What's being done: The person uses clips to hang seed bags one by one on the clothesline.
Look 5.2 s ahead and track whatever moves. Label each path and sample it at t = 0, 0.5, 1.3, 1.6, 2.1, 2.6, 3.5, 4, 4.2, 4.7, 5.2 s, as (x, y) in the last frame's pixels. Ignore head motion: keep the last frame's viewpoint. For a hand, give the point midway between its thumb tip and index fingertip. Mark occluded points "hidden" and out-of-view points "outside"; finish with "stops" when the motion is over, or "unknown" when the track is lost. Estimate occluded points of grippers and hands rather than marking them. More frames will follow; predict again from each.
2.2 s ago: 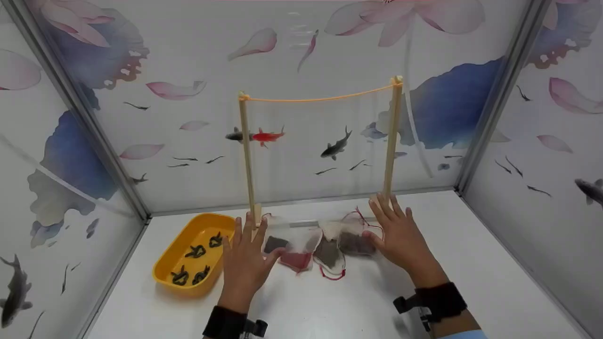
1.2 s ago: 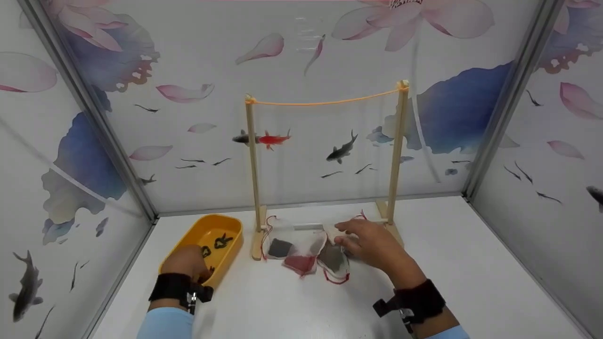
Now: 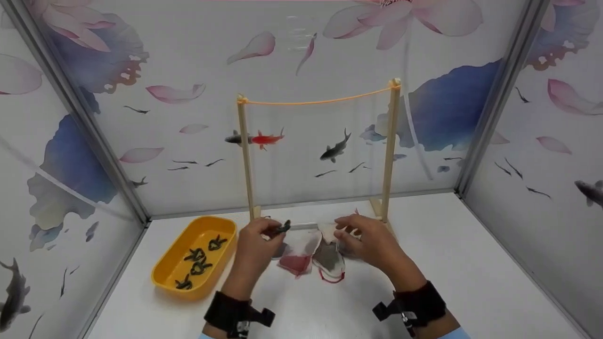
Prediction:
mesh bag of black seeds: (280, 249) (280, 249) (278, 243) (278, 243) (277, 233) (283, 178) (287, 141) (285, 156) stops
dark green clip: (284, 227) (328, 231) (339, 229) (338, 230) (338, 226) (322, 158) (284, 108) (285, 125) stops
left hand: (288, 230) (331, 237) (273, 238) (275, 236) (275, 219) (275, 160) (283, 119) (273, 151) (252, 180) (217, 247) (205, 273)
right hand: (338, 230) (329, 235) (344, 229) (344, 229) (346, 222) (331, 155) (291, 102) (309, 129) (348, 148) (389, 226) (394, 246)

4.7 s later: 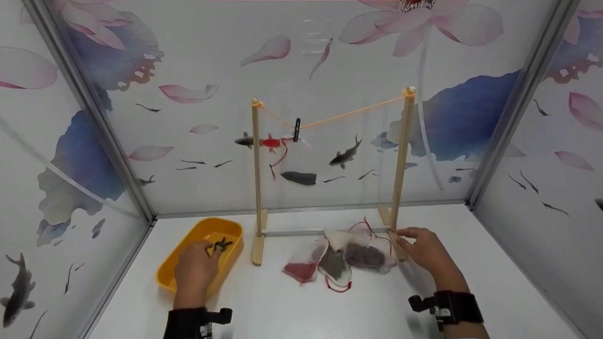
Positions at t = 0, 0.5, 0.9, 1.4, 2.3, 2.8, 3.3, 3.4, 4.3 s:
mesh bag of red seeds: (302, 266) (302, 266) (302, 266) (302, 266) (302, 266) (302, 266) (302, 266) (302, 266) (305, 245)
dark green clip: hidden hidden hidden hidden (282, 242) (313, 244) (319, 242) (319, 241) (337, 226)
left hand: (222, 250) (210, 275) (207, 274) (206, 269) (284, 228) (321, 244) (320, 243) (319, 243) (307, 240)
right hand: (398, 236) (402, 257) (403, 256) (402, 256) (336, 233) (314, 247) (323, 239) (325, 237) (347, 223)

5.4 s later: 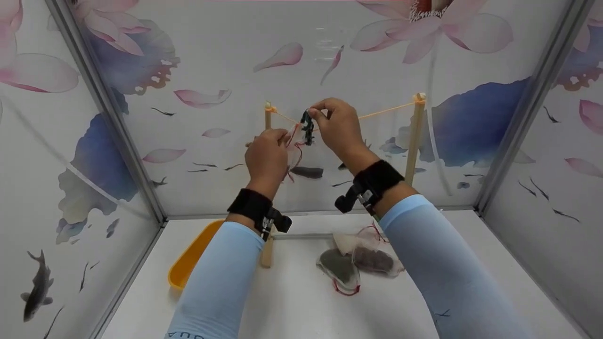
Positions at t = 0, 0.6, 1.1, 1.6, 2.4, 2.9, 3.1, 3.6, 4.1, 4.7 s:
mesh bag of red seeds: (288, 164) (293, 170) (317, 173) stops
dark green clip: (306, 121) (301, 136) (319, 133) stops
dark green clip: hidden hidden hidden hidden (221, 266) (218, 257) (217, 254) (294, 230) (334, 248) (359, 230)
left hand: (294, 135) (300, 142) (313, 156) (247, 226) (222, 272) (223, 270) (229, 258) (301, 235) (341, 250) (347, 273)
right hand: (314, 114) (305, 127) (321, 131) (382, 187) (406, 256) (406, 257) (407, 257) (375, 223) (341, 241) (366, 227)

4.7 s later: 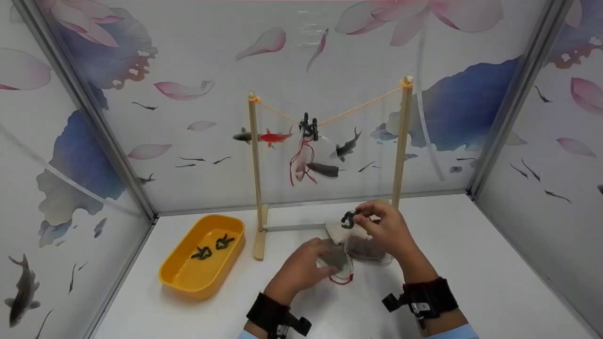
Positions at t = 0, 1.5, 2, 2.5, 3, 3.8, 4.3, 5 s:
mesh bag of green seeds: (335, 258) (289, 224) (280, 163) (287, 154) (289, 161) stops
dark green clip: (350, 219) (356, 192) (309, 116) (294, 115) (298, 130) stops
left hand: (339, 263) (287, 200) (276, 132) (286, 122) (294, 130) (226, 222) (219, 252) (214, 268)
right hand: (357, 216) (365, 187) (320, 109) (300, 106) (301, 117) (386, 190) (398, 238) (398, 243)

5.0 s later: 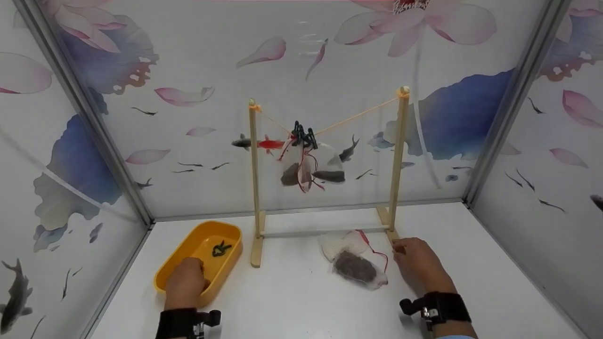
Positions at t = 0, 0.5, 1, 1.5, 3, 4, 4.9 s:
mesh bag of brown seeds: (356, 266) (356, 266) (356, 266) (356, 266) (359, 261) (272, 159) (279, 163)
dark green clip: (203, 263) (205, 266) (262, 240) (320, 247) (365, 223) (310, 125) (288, 132)
left hand: (210, 274) (214, 266) (275, 242) (330, 254) (362, 266) (271, 138) (283, 143)
right hand: (395, 251) (395, 249) (371, 232) (329, 242) (377, 217) (324, 119) (302, 127)

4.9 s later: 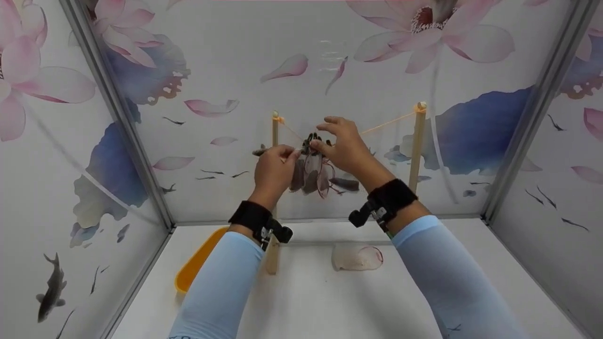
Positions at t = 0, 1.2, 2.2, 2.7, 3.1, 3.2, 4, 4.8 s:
mesh bag of white seeds: (356, 257) (356, 257) (356, 257) (356, 257) (356, 257) (356, 257) (356, 257) (331, 272)
dark green clip: hidden (240, 256) (252, 226) (328, 237) (347, 247) (348, 247) (367, 241) (362, 241)
left hand: (303, 154) (240, 264) (261, 232) (333, 244) (352, 260) (353, 260) (350, 282) (331, 288)
right hand: (321, 138) (411, 261) (413, 261) (375, 232) (348, 247) (348, 250) (368, 236) (367, 239)

